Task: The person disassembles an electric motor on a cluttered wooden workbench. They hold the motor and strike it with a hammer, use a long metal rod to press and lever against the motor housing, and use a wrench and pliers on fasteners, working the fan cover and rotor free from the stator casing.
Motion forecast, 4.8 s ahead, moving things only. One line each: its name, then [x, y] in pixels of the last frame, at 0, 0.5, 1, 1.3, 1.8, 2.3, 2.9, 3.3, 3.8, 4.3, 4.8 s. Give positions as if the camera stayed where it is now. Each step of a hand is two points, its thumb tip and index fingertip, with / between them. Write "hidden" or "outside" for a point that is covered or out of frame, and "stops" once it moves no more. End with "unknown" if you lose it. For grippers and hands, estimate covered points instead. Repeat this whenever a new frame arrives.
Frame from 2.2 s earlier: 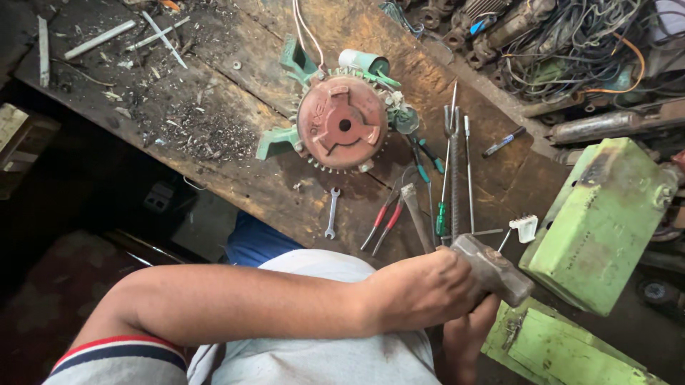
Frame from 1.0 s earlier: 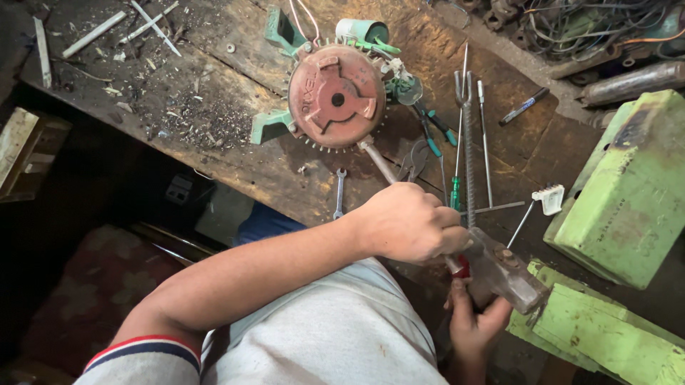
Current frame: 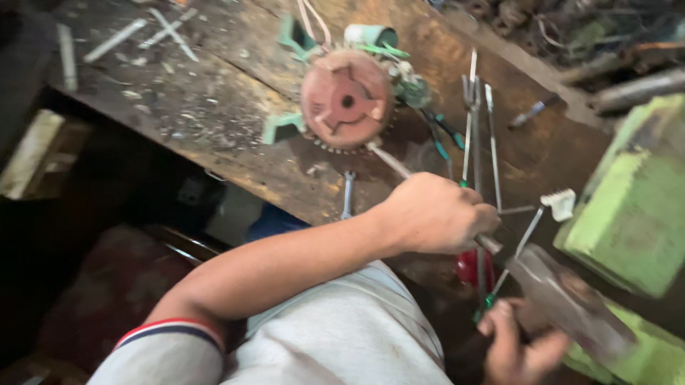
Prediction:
wooden-handled hammer: [559, 310] [521, 238] [551, 296] [534, 298] [531, 295] [523, 294] [516, 293] [515, 293] outside [471, 285] [495, 292]
steel chisel rod: [435, 199] [413, 165] [431, 234] [425, 214] [423, 212] [422, 204] [426, 203] [428, 201] [422, 199] [424, 213] [423, 201]
left hand: [473, 232]/[480, 224] [461, 206]/[468, 188] [480, 294]/[471, 263] [469, 263]/[473, 241] [466, 258]/[470, 233] [467, 245]/[475, 227] [470, 240]/[477, 225] [475, 237]/[479, 221] [467, 230]/[475, 216] [469, 253]/[467, 235] [471, 241]/[469, 225]
right hand: [501, 303]/[546, 289] [474, 238]/[498, 227] [513, 301]/[534, 287] [502, 305]/[516, 298] [501, 304]/[507, 305] [493, 303]/[501, 303] [487, 303]/[494, 307] [486, 301]/[493, 304] [623, 374]/[637, 358] [436, 298]/[447, 290] [473, 302]/[476, 302]

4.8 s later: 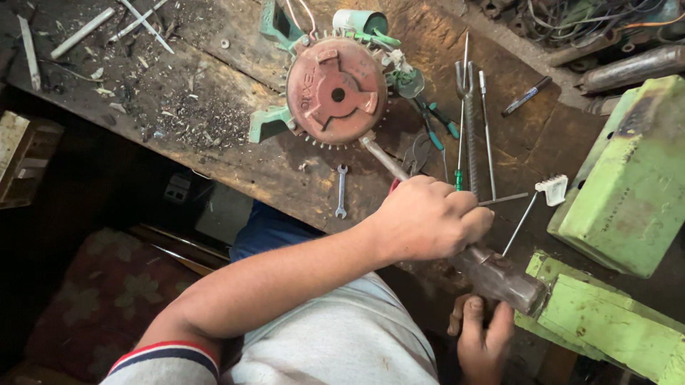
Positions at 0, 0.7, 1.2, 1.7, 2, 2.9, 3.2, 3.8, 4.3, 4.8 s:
wooden-handled hammer: [495, 284] [548, 373] [524, 276] [523, 282] [606, 306] [461, 228] [454, 225] stops
steel chisel rod: [422, 198] [439, 184] [432, 198] [431, 189] [441, 176] [252, 184] [228, 143] [225, 137] [210, 99] [210, 99]
small open-ended wrench: [341, 191] [341, 191] [341, 191] [341, 191] [341, 191] [341, 191] [341, 191] [335, 197] [350, 205] [358, 173]
left hand: [473, 238]/[470, 222] [491, 209]/[494, 199] [489, 229]/[486, 215] [488, 215]/[484, 203] [500, 187]/[496, 181] [277, 211]/[280, 204] [252, 175]/[273, 162] [245, 167]/[243, 140] [237, 111]/[228, 89] [289, 78]/[248, 30]
right hand: [473, 296]/[475, 295] [595, 330]/[609, 313] [505, 287]/[502, 281] [501, 300]/[501, 290] [586, 308]/[591, 288] [444, 218]/[465, 202] [331, 202]/[347, 190] [337, 202]/[349, 187] [343, 208]/[348, 199] [365, 173]/[356, 178]

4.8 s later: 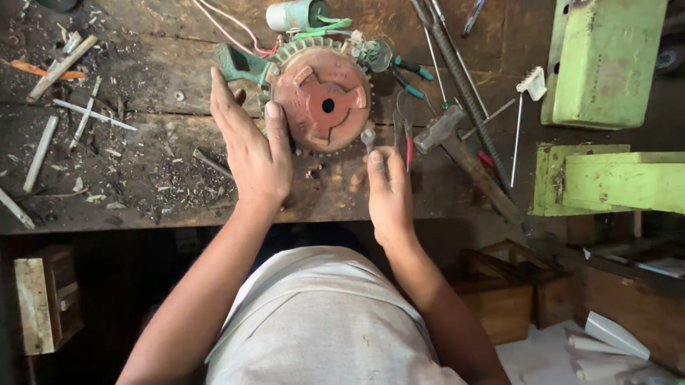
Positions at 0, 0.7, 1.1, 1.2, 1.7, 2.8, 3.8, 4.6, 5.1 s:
small open-ended wrench: [370, 156] [370, 159] [380, 154] [380, 152] [374, 172] [395, 140] [391, 159] [364, 167] [381, 165]
left hand: [274, 102]/[213, 74] [272, 106]/[212, 77] [271, 106]/[208, 78] [272, 109]/[209, 80] [266, 102]/[212, 77] [260, 94]/[212, 67] [258, 81]/[229, 52] [257, 87]/[231, 57] [260, 85]/[230, 48]
right hand: [375, 153]/[367, 160] [361, 153]/[353, 165] [365, 149]/[372, 166] [366, 152]/[373, 169] [355, 167]/[366, 175] [380, 136]/[398, 153] [388, 154]/[383, 167] [358, 152]/[352, 173] [369, 160]/[380, 179]

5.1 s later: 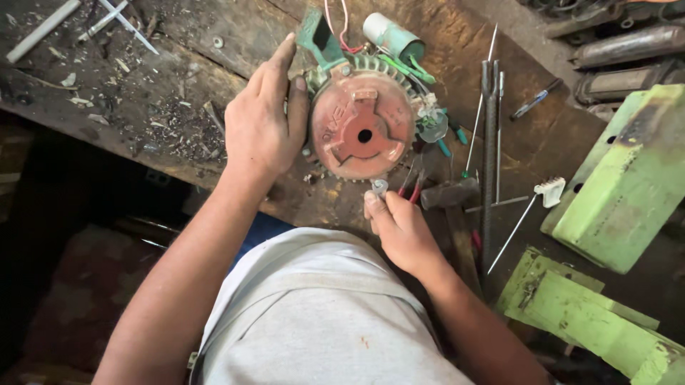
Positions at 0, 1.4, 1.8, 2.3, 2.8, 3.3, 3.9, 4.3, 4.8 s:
steel chisel rod: [219, 126] [219, 126] [219, 126] [220, 149] [218, 186] [255, 191] [270, 233] [309, 257] [337, 275]
small open-ended wrench: [380, 210] [402, 208] [364, 202] [355, 201] [346, 200] stops
left hand: [300, 80]/[288, 31] [273, 79]/[276, 60] [209, 164]/[212, 151] [240, 178]/[261, 159] [236, 201]/[252, 188] [237, 170]/[241, 153] [232, 229]/[236, 209] [268, 228]/[281, 217] [288, 235]/[312, 236]
right hand: [370, 197]/[371, 219] [402, 207]/[397, 204] [357, 204]/[362, 198] [348, 182]/[357, 177] [357, 218]/[368, 213] [363, 240]/[354, 220] [354, 255]/[351, 236] [352, 290]/[360, 273] [363, 304]/[381, 290]

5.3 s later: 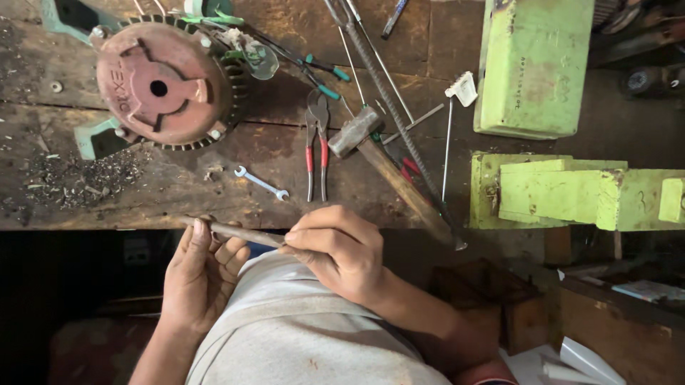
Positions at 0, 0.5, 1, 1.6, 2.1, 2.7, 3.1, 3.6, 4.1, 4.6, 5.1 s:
wooden-handled hammer: [385, 167] [385, 167] [377, 157] [395, 181] hidden hidden hidden hidden [395, 154] [577, 218] [483, 103]
steel chisel rod: [241, 232] [203, 233] [269, 254] [294, 167] [297, 139] [292, 123] [288, 114] [289, 112] [274, 92] [265, 85] [272, 118]
left hand: [194, 225]/[213, 227] [154, 231]/[167, 221] [309, 279]/[293, 258] [366, 202]/[362, 177] [355, 154]/[366, 136] [348, 141]/[358, 109] [347, 130]/[357, 100] [346, 132]/[356, 97] [335, 100]/[332, 66] [326, 97]/[324, 68] [330, 126]/[341, 100]
right hand: [279, 249]/[292, 237] [316, 220]/[329, 199] [370, 169]/[382, 143] [369, 162]/[380, 146] [376, 167]/[391, 144] [367, 165]/[382, 140] [352, 159]/[371, 130] [361, 166]/[375, 138] [381, 168]/[389, 147] [659, 149]/[657, 63] [471, 131]/[464, 107]

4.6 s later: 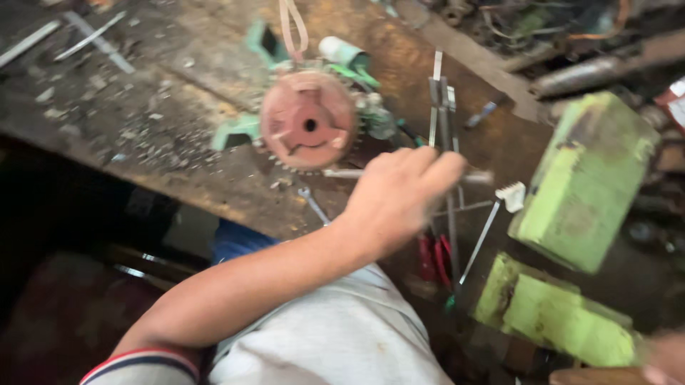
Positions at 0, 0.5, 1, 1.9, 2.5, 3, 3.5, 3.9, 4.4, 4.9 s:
wooden-handled hammer: [610, 376] [542, 234] [522, 246] [530, 343] [472, 255] [468, 256] [503, 249] [483, 254] [482, 250] [550, 261]
steel chisel rod: [409, 175] [399, 196] [401, 193] [404, 193] [396, 209] [391, 198] [399, 214] [397, 199] stops
left hand: [437, 191]/[449, 173] [426, 212]/[446, 198] [433, 211]/[458, 198] [429, 205]/[447, 193] [435, 244]/[456, 232] [427, 208]/[449, 194] [439, 261]/[462, 252] [445, 235]/[456, 219] [437, 217]/[456, 206] [431, 216]/[442, 205]
right hand: outside [527, 254]/[523, 228] [507, 270]/[505, 241] [536, 277]/[541, 250] [454, 278]/[455, 267] [456, 279]/[458, 267] [483, 268]/[482, 252] [470, 274]/[471, 252] [469, 270]/[471, 252] [525, 287]/[530, 266]

